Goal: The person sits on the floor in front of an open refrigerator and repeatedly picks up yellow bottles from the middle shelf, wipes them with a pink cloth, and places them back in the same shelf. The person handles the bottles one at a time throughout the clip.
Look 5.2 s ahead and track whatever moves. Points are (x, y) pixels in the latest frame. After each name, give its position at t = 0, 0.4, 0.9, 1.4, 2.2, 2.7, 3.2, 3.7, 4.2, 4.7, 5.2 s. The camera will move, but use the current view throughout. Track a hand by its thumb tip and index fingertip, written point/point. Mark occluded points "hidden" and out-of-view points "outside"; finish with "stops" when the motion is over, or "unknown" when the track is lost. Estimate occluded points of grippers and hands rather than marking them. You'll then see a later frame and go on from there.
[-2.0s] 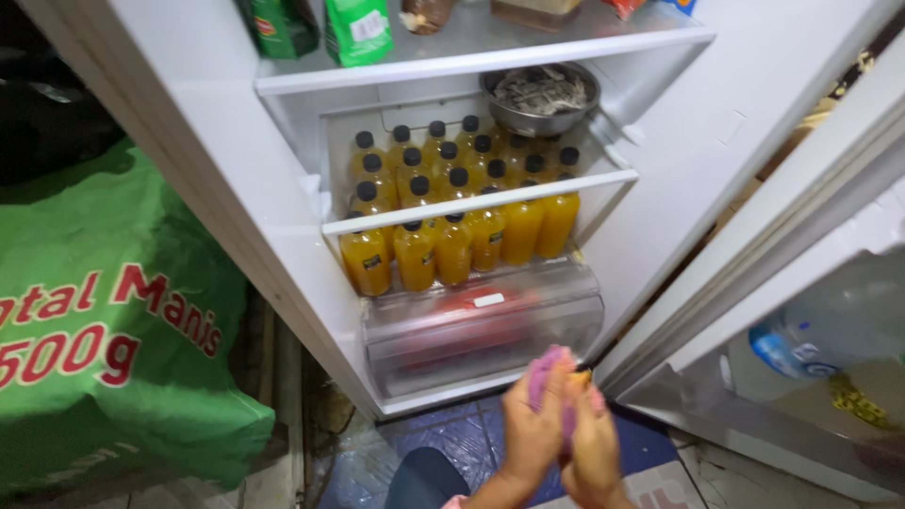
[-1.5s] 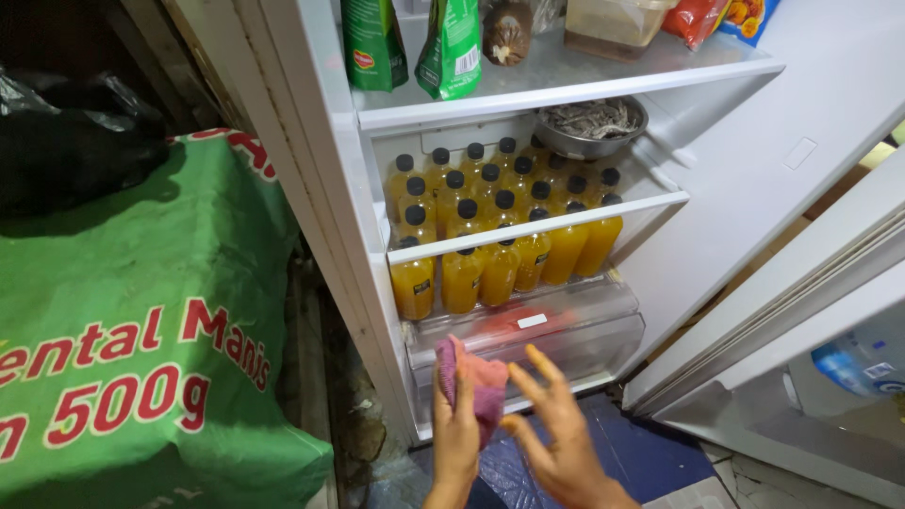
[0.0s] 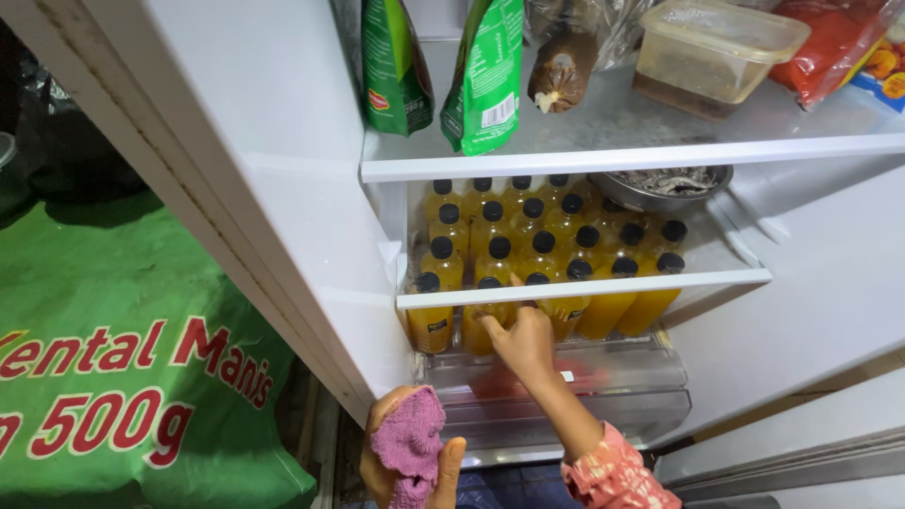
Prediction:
pink and purple cloth: (410, 441) (416, 443) (429, 415) (471, 360) (459, 275) (464, 284) (460, 281) (497, 265) (507, 296) outside outside
metal bowl of small fish: (662, 184) (662, 184) (662, 184) (662, 184) (662, 184) (662, 184) (662, 184) (661, 184) (667, 198) (597, 403) (110, 474)
yellow juice bottle with black cap: (482, 320) (480, 331) (500, 361) (539, 245) (461, 198) (438, 196) (432, 187) (426, 178) (419, 169) stops
left hand: (446, 406)/(423, 379) (452, 410)/(427, 382) (464, 418)/(437, 386) (488, 372)/(459, 326) (463, 265)/(458, 238) (466, 271)/(439, 238) (461, 269)/(438, 242) (490, 246)/(482, 225) (508, 285)/(482, 252) outside/(429, 444) outside
right hand: (484, 319)/(514, 279) (455, 355)/(497, 327) (489, 374)/(520, 327) (552, 237)/(586, 204) (452, 194)/(481, 159) (438, 196)/(463, 178) (428, 158)/(435, 149) (656, 169)/(634, 178) (674, 227)/(667, 216) (697, 478)/(661, 474) outside

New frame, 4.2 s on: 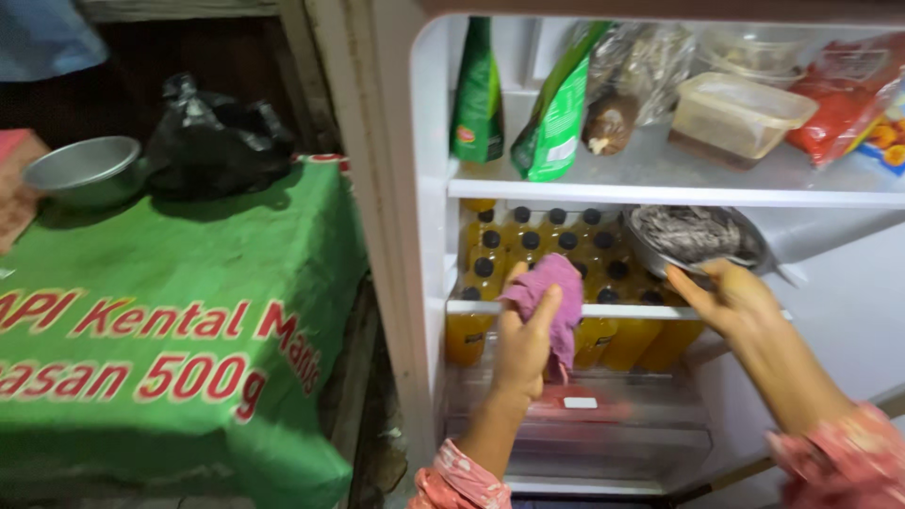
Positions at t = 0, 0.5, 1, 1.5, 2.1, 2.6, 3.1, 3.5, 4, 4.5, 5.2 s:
pink and purple cloth: (549, 304) (492, 472) outside (111, 451) (539, 343) (581, 238) (704, 252) (565, 229) (652, 255) (675, 303) (720, 396)
metal bowl of small fish: (693, 240) (626, 419) (193, 436) (189, 279) (197, 265) stops
left hand: (552, 292)/(528, 266) (500, 466)/(483, 411) outside (59, 455)/(71, 425) (495, 436)/(452, 352) (601, 315)/(579, 270) (593, 268)/(556, 233) (592, 265)/(555, 230) (595, 268)/(556, 235) (593, 264)/(551, 233) (601, 268)/(560, 243)
right hand: (698, 266)/(692, 256) (713, 479)/(680, 478) (290, 439)/(270, 446) (203, 293)/(203, 292) (537, 355)/(532, 325) (567, 262)/(558, 236) (693, 269)/(703, 276) (567, 230)/(580, 215) (654, 281)/(659, 287) (659, 214)/(664, 215) (721, 359)/(706, 366)

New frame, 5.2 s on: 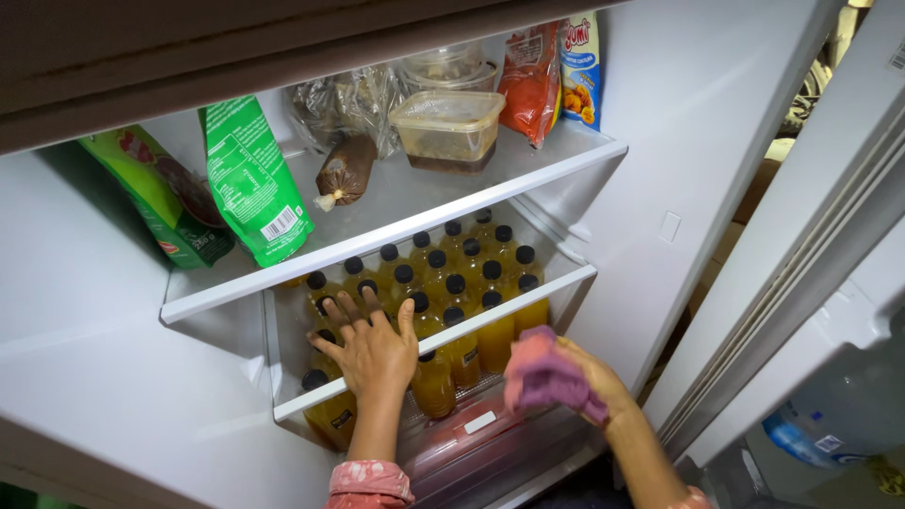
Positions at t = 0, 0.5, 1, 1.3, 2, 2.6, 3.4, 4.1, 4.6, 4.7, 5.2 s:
pink and purple cloth: (549, 376) (488, 292) (461, 248) (475, 243) (491, 250) (533, 269) (470, 462) outside (380, 470) stops
yellow juice bottle with black cap: (433, 385) (433, 385) (433, 385) (433, 385) (433, 385) (433, 385) (433, 385) (419, 373) (427, 412) (418, 389) (295, 299)
left hand: (405, 303)/(365, 291) (405, 302)/(364, 291) (405, 303)/(362, 290) (402, 304)/(362, 291) (402, 304)/(368, 288) (400, 310)/(368, 297) (479, 472)/(453, 429) (385, 496)/(358, 493) (395, 475)/(366, 462) stops
right hand: (535, 342)/(531, 351) (476, 277)/(464, 282) (450, 219)/(442, 224) (464, 213)/(457, 217) (484, 238)/(476, 239) (535, 253)/(520, 252) (478, 459)/(460, 477) (396, 395)/(442, 376) (407, 437)/(425, 410) (399, 415)/(410, 395) (273, 296)/(302, 272)

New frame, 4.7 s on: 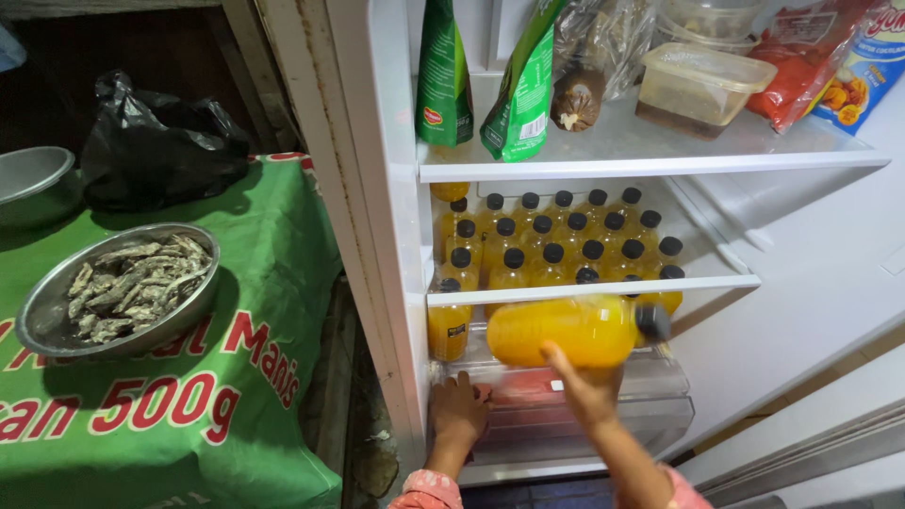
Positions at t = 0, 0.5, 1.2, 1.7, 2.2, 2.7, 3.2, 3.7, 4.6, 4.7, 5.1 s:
yellow juice bottle with black cap: (571, 331) (491, 212) (450, 197) stops
yellow juice bottle with black cap: (448, 324) (448, 324) (448, 324) (448, 323) (464, 348) (556, 281) (538, 193) hidden hidden hidden (503, 207)
right hand: (547, 347)/(558, 333) (476, 202)/(498, 190) (448, 202)/(486, 180) (440, 339)/(474, 304) (448, 366)/(477, 335) (545, 301)/(551, 280) (540, 171)/(553, 171) (497, 158)/(505, 154) (514, 154)/(514, 152) (514, 161)/(515, 159) (518, 183)/(522, 184)

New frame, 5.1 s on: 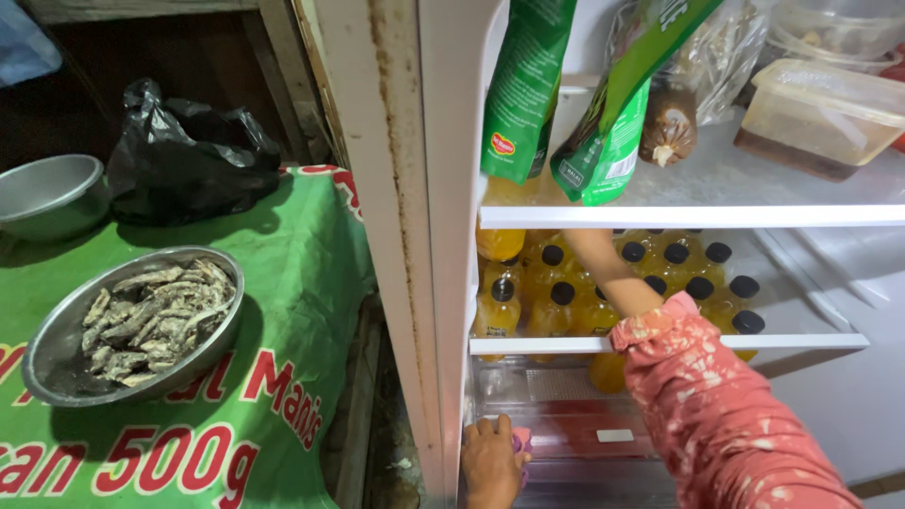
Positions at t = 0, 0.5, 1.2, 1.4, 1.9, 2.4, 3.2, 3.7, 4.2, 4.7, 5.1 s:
pink and purple cloth: (520, 445) (520, 447) (520, 442) (521, 450) (524, 460) (535, 473) outside outside outside outside outside
yellow juice bottle with black cap: (549, 233) (602, 242) (569, 225) (562, 226) (563, 225) (573, 261) (622, 257) outside outside outside outside
left hand: (528, 460)/(508, 429) (527, 461)/(505, 430) (528, 454)/(505, 422) (527, 462)/(504, 419) (527, 465)/(510, 435) (546, 461)/(527, 441) (557, 446)/(561, 421) outside outside outside outside
right hand: (567, 209)/(571, 209) (571, 244)/(637, 217) (545, 241)/(560, 212) (539, 243)/(568, 213) (539, 244)/(584, 206) (539, 288)/(595, 253) (616, 256)/(615, 231) outside/(598, 487) outside outside outside/(628, 482)

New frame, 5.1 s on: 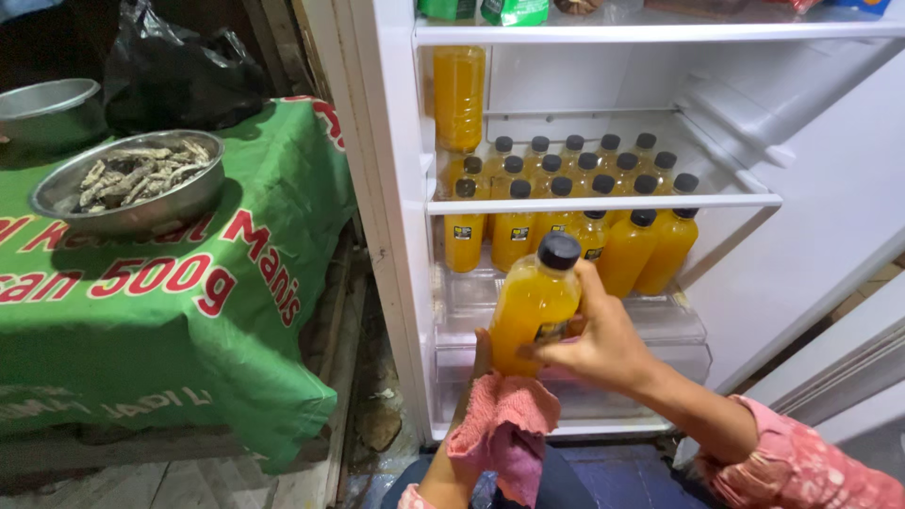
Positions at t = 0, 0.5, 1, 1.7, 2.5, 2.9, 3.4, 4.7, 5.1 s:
pink and purple cloth: (505, 431) (496, 330) (496, 299) (498, 302) (495, 299) (497, 296) (498, 306) (508, 396) (545, 416)
yellow juice bottle with black cap: (536, 308) (540, 139) (517, 108) (498, 94) (498, 87) stops
yellow juice bottle with black cap: (588, 238) (588, 238) (588, 238) (588, 238) (588, 238) (588, 238) (588, 238) (567, 290) (581, 292)
left hand: (480, 329)/(542, 342) (491, 239)/(463, 208) (502, 220)/(466, 189) (504, 227)/(474, 199) (506, 225)/(473, 196) (507, 224)/(473, 195) (510, 237)/(478, 195) (537, 347)/(489, 297) (580, 348)/(529, 288)
right hand: (525, 355)/(546, 260) (523, 145)/(570, 102) (511, 107)/(563, 62) (495, 82)/(508, 67) (491, 109)/(523, 55) (484, 103)/(515, 48) (588, 180)/(580, 154) (574, 274)/(601, 258) (634, 283)/(666, 219)

